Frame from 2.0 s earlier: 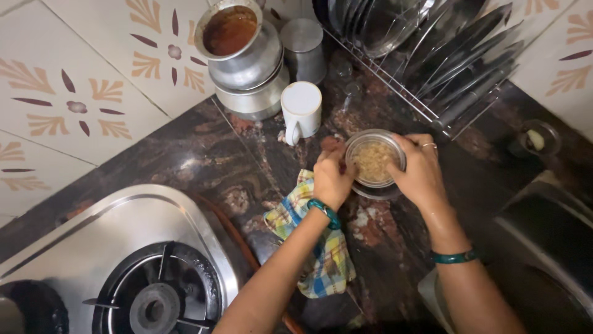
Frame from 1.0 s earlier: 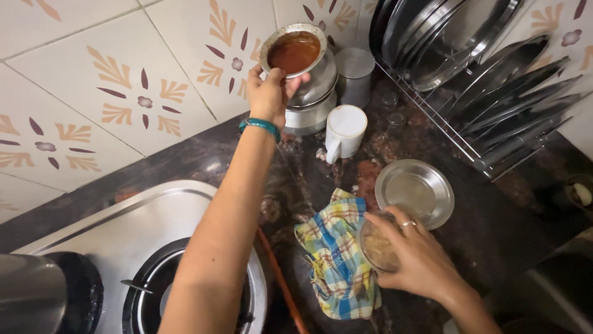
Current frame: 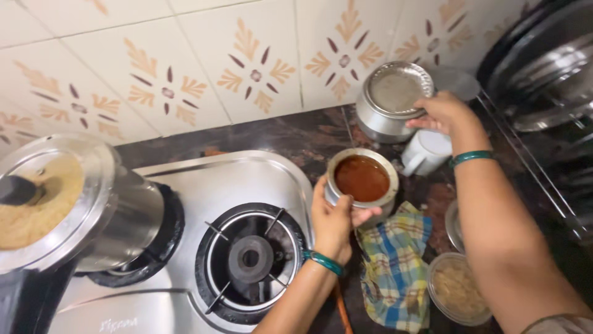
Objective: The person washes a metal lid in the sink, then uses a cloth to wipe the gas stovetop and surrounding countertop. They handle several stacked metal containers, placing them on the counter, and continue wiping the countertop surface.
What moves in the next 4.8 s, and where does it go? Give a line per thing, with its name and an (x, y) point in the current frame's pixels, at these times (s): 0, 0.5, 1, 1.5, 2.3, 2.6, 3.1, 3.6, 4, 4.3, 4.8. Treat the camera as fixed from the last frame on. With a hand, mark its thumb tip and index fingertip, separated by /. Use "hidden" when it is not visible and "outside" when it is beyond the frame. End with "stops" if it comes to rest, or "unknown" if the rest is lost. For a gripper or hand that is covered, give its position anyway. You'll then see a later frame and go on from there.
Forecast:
clear plastic lid: (461, 288) (461, 288) (461, 288) (461, 288) (461, 288) (461, 288) (461, 288) (456, 276) (426, 174) (357, 160) (354, 136)
small steel bowl of yellow food: (460, 289) (460, 289) (460, 289) (460, 289) (460, 289) (460, 289) (460, 289) (456, 278) (426, 176) (357, 163) (354, 139)
small plain steel plate: (455, 224) (455, 224) (455, 224) (455, 224) (455, 224) (492, 207) (364, 171) (368, 167) (365, 164) (357, 166) (354, 141)
small metal pot of red curry: (362, 184) (365, 184) (360, 193) (360, 193) (360, 193) (360, 193) (358, 197) (360, 192) (357, 189) (351, 188) (351, 167)
large metal pot: (391, 111) (388, 104) (320, 119) (238, 259) (229, 255) stops
floral embossed steel plate: (398, 88) (392, 82) (326, 92) (229, 240) (225, 245) stops
blue and yellow checked cloth: (396, 267) (396, 267) (396, 267) (396, 267) (396, 267) (396, 267) (396, 267) (396, 267) (396, 267) (396, 267) (399, 252)
left hand: (348, 197)/(333, 171) (361, 202)/(339, 183) (231, 163)/(240, 154) (189, 228)/(201, 223) (193, 316)/(184, 294) (353, 284)/(349, 263) (354, 193)/(357, 195) (360, 193)/(354, 186) (369, 191)/(357, 189) (372, 192)/(355, 190) (365, 171)/(347, 168)
right hand: (412, 101)/(410, 102) (411, 100)/(417, 80) (373, 106)/(360, 78) (284, 239)/(277, 193) (494, 199)/(510, 190) (532, 221)/(541, 212) (403, 185)/(413, 164) (462, 317)/(431, 243) (432, 213)/(410, 143) (366, 197)/(338, 131) (371, 289)/(385, 245)

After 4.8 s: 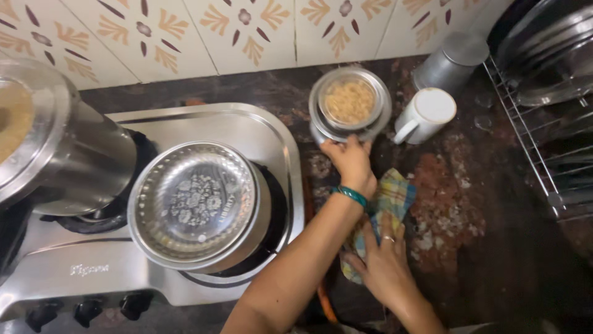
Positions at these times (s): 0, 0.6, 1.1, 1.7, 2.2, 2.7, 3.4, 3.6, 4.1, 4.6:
clear plastic lid: (349, 98) (296, 66) (288, 72) (299, 86) (297, 85) (300, 87) (305, 86) (305, 86) (313, 49) (304, 83)
small steel bowl of yellow food: (349, 101) (297, 68) (290, 71) (299, 84) (295, 83) (298, 84) (303, 82) stops
small plain steel plate: (349, 104) (300, 70) (294, 69) (303, 81) (296, 85) (298, 85) (304, 81) stops
small metal pot of red curry: (343, 132) (299, 97) (291, 97) (303, 110) (295, 111) (298, 112) (305, 113) stops
blue and yellow checked cloth: (381, 221) (343, 149) (361, 82) (359, 74) stops
left hand: (357, 137)/(339, 133) (311, 98)/(293, 100) (307, 98)/(290, 101) (317, 108)/(305, 115) (324, 108)/(309, 116) (324, 110)/(309, 115) (335, 114)/(313, 120) (355, 133)/(332, 133) (336, 134)/(315, 127) (320, 113)/(296, 109)
right hand: (349, 253)/(368, 213) (322, 172)/(323, 153) (343, 90)/(357, 72) (324, 89)/(333, 49) (299, 114)/(279, 59) (303, 122)/(279, 58) (344, 52)/(357, 21) (352, 62)/(358, 46) (340, 58)/(340, 46) (327, 74)/(328, 63)

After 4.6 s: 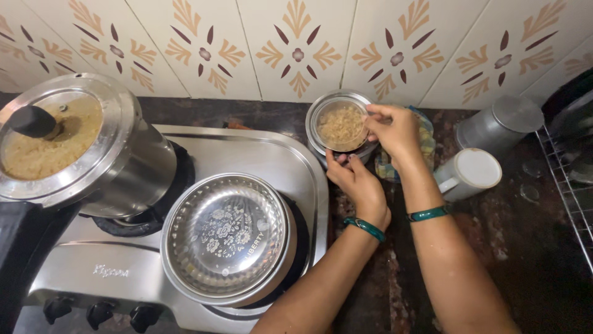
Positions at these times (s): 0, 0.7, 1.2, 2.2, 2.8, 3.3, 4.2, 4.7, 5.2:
blue and yellow checked cloth: (408, 147) (408, 147) (410, 133) (465, 178) (469, 180) (508, 227) (473, 119) (492, 148) (498, 271)
white ceramic mug: (468, 174) (468, 174) (468, 174) (415, 196) (413, 141) (414, 129) stops
steel tumbler: (499, 124) (499, 124) (499, 124) (499, 124) (499, 124) (503, 127) (458, 167) (451, 160) (451, 152)
left hand: (354, 158)/(330, 149) (354, 155)/(331, 148) (410, 178)/(403, 166) (424, 213)/(417, 183) (416, 159)/(411, 132) (487, 150)/(506, 123) (447, 200)/(460, 172) (439, 189)/(452, 158) (427, 179)/(458, 141)
right hand: (366, 119)/(368, 109) (372, 125)/(370, 105) (387, 136)/(398, 117) (432, 209)/(439, 181) (432, 204)/(448, 175) (499, 226)/(507, 218) (436, 137)/(449, 114) (449, 156)/(463, 134) (464, 273)/(490, 256)

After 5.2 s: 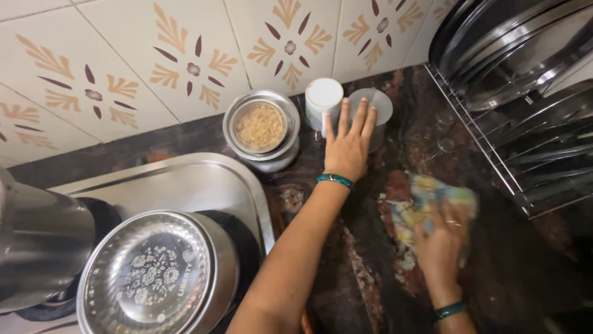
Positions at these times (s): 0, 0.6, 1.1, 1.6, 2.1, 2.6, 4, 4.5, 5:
blue and yellow checked cloth: (434, 210) (435, 152) (428, 139) (519, 278) (360, 312) (373, 207) (383, 251) outside outside
white ceramic mug: (323, 104) (330, 93) (333, 91) (333, 91) (333, 91) (333, 91) (333, 91) (333, 91) hidden
steel tumbler: (367, 117) (378, 98) (381, 91) (381, 91) (381, 91) (381, 91) (381, 91) (381, 91) hidden
left hand: (359, 147)/(372, 105) (361, 126)/(385, 87) (365, 125)/(390, 79) (384, 185)/(391, 161) (369, 221)/(366, 220) (341, 233)/(340, 229) (341, 276)/(340, 257) outside outside
right hand: (417, 220)/(432, 198) (420, 155)/(441, 117) (413, 141)/(427, 111) (490, 271)/(530, 249) (343, 317)/(345, 294) (361, 216)/(369, 188) (382, 253)/(385, 240) outside outside

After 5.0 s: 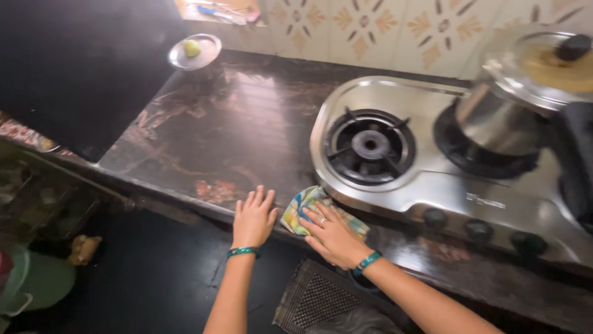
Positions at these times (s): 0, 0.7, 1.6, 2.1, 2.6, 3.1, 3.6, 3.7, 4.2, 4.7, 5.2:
blue and yellow checked cloth: (320, 218) (286, 133) (249, 128) (308, 107) (319, 123) (224, 130) (344, 106) (329, 107) (236, 154) (302, 107) (293, 127)
left hand: (275, 209)/(269, 189) (236, 161)/(238, 146) (224, 149)/(208, 113) (227, 147)/(211, 110) (227, 146)/(210, 110) (206, 131)/(207, 104) (207, 135)/(212, 109) (210, 135)/(215, 109) (211, 132)/(217, 107) (209, 131)/(218, 105) (161, 149)/(164, 132)
right hand: (308, 238)/(301, 218) (267, 137)/(273, 121) (240, 141)/(241, 124) (289, 117)/(296, 101) (301, 129)/(312, 118) (213, 150)/(211, 133) (324, 111)/(335, 97) (306, 114)/(315, 99) (229, 172)/(228, 155) (285, 112)/(295, 100) (281, 135)/(288, 123)

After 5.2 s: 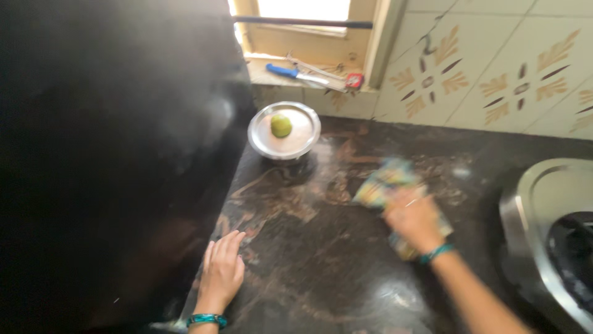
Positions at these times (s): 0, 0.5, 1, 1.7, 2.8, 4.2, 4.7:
blue and yellow checked cloth: (400, 202) (274, 201) (364, 250) (336, 212) (338, 241) (496, 152) (329, 277)
left hand: (240, 256)/(241, 232) (234, 257)/(215, 238) (232, 257)/(211, 241) (291, 210)/(278, 193) (295, 199)/(288, 183) (358, 201)/(352, 186) (334, 181)/(335, 168)
right hand: (386, 213)/(389, 197) (268, 234)/(262, 217) (358, 274)/(352, 249) (323, 236)/(319, 212) (333, 271)/(328, 244) (474, 142)/(499, 141) (326, 319)/(323, 300)

